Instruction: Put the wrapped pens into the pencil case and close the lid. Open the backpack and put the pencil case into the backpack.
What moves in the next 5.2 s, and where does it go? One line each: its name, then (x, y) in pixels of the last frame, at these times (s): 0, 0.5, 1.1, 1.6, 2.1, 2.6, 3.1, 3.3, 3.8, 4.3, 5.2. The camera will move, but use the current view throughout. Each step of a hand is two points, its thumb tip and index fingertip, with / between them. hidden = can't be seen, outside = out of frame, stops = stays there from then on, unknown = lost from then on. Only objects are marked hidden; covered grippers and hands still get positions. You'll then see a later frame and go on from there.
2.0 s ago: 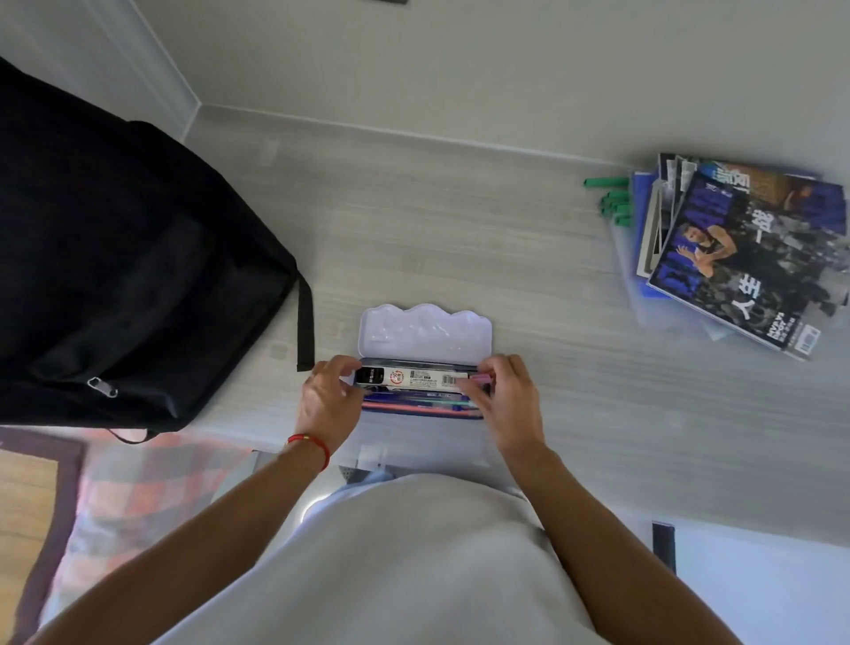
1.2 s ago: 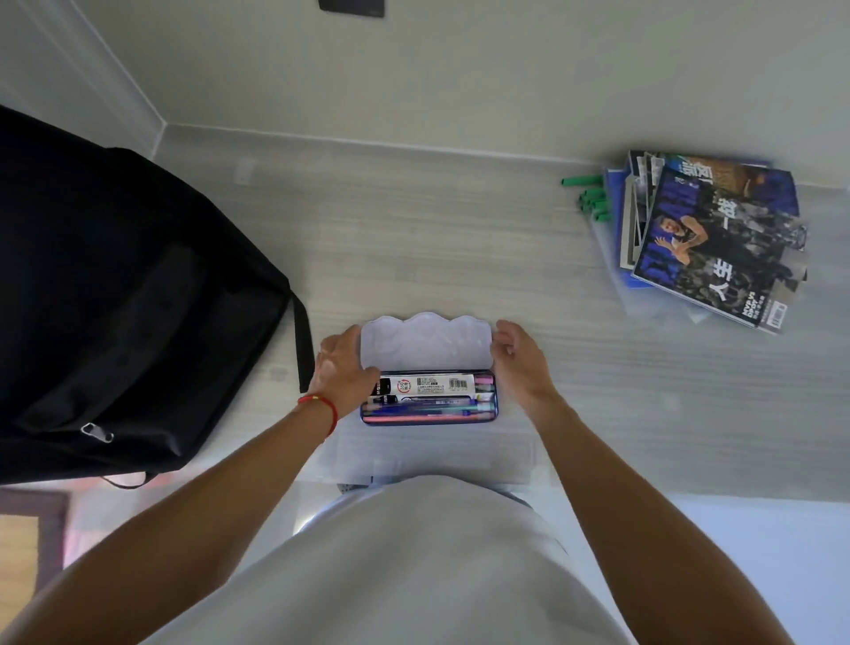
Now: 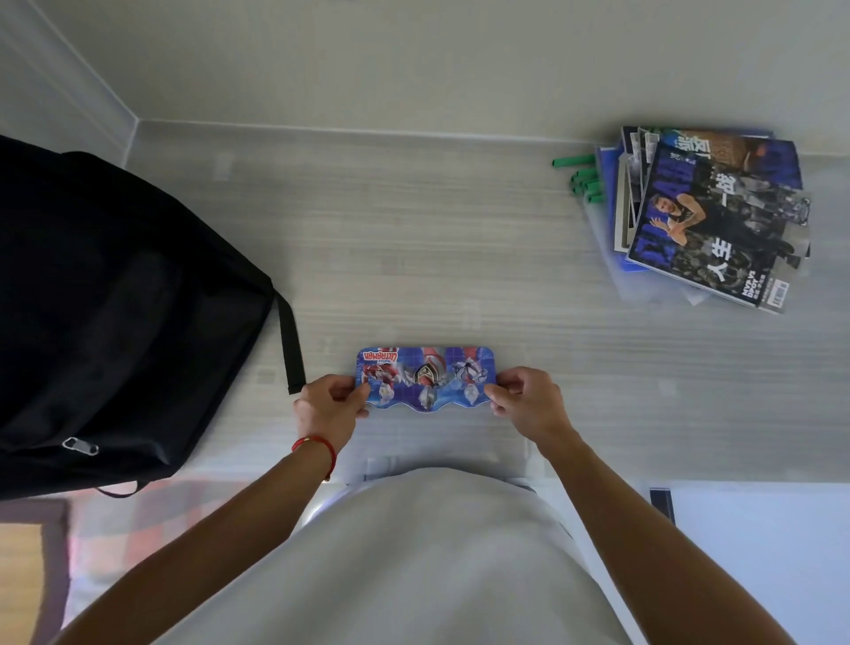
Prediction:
blue cartoon tin pencil case: (426, 378) (426, 379) (426, 378) (426, 379) (473, 323) (454, 313) stops
black Nike backpack: (109, 319) (109, 319) (109, 319) (109, 319) (109, 319) (109, 319) (109, 319) (109, 319) outside outside outside
left hand: (365, 387)/(358, 386) (369, 389)/(358, 389) (367, 390)/(363, 391) (367, 393)/(358, 393) (414, 340)/(409, 320) (376, 377)/(376, 344) (150, 420)/(144, 376) outside outside outside outside
right hand: (488, 389)/(491, 389) (490, 389)/(494, 399) (480, 390)/(492, 397) (477, 396)/(490, 403) (490, 358)/(503, 362) (472, 383)/(472, 386) (310, 389)/(290, 393) (135, 450)/(110, 448) outside outside outside

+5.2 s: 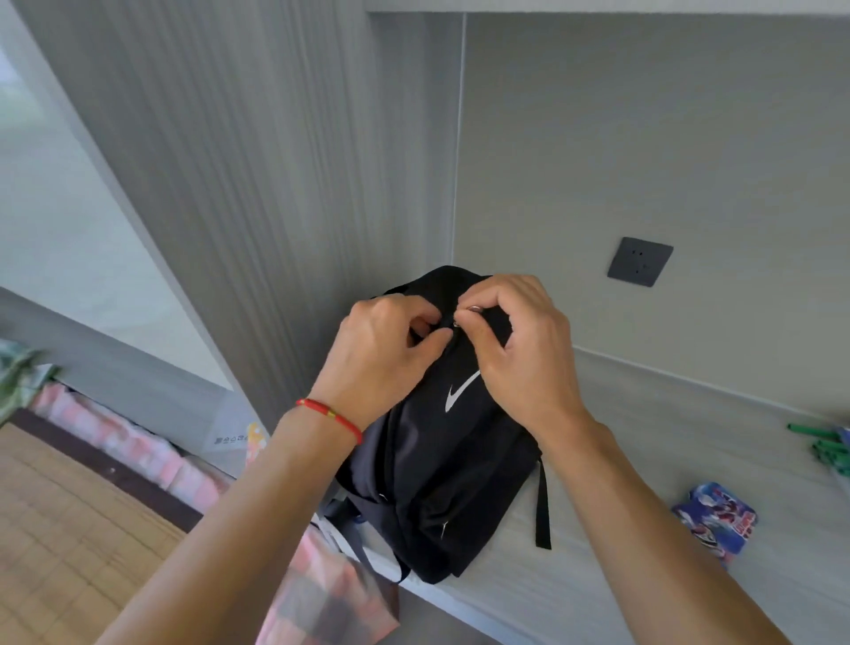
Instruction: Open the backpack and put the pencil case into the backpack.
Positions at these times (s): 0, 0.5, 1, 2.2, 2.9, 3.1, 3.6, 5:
blue cartoon tin pencil case: (711, 527) (711, 527) (711, 527) (711, 527) (711, 527) (708, 525) (645, 489) (399, 400)
black Nike backpack: (438, 419) (453, 408) (465, 409) (449, 416) (432, 404) (432, 404) (432, 404) (434, 426)
left hand: (450, 329)/(444, 320) (423, 322)/(423, 314) (442, 291)/(447, 301) (443, 286)/(447, 283) (607, 475)/(635, 469) (590, 467)/(617, 461) (589, 467)/(611, 464) (445, 438)/(415, 437)
right hand: (466, 310)/(467, 315) (484, 283)/(488, 290) (509, 285)/(506, 300) (522, 496)/(510, 470) (641, 531)/(689, 513) (649, 541)/(697, 511) (643, 513)/(635, 454) (425, 385)/(396, 380)

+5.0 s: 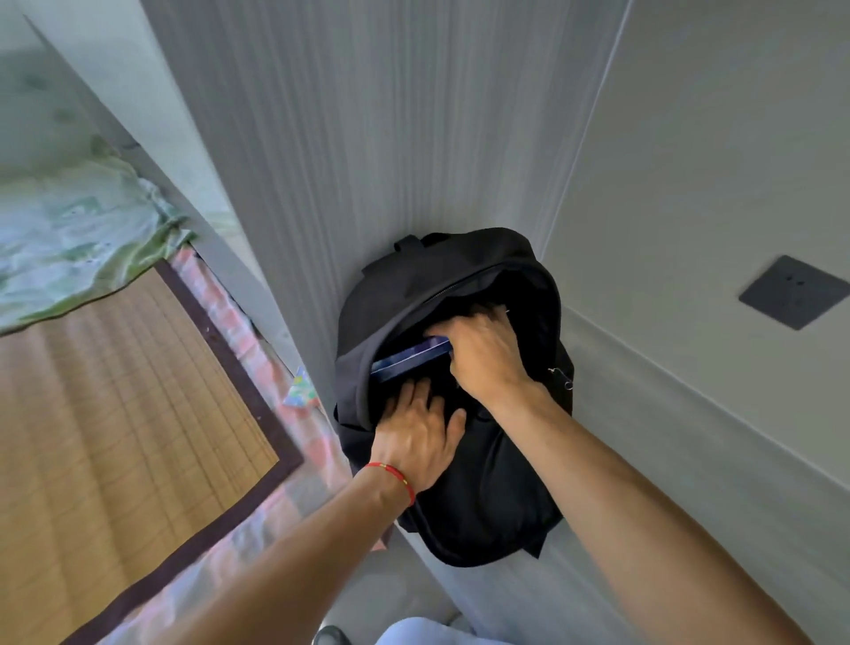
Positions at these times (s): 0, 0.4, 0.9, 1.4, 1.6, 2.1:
blue cartoon tin pencil case: (422, 354) (437, 356) (439, 361) hidden hidden hidden
left hand: (458, 408)/(434, 396) (460, 405)/(433, 386) (459, 405)/(438, 375) (426, 395)/(433, 365) (413, 387)/(425, 360) (414, 386)/(426, 374)
right hand: (458, 349)/(430, 334) (459, 355)/(438, 335) (463, 379)/(437, 349) (468, 392)/(438, 357) (466, 391)/(438, 361) (465, 391)/(441, 349)

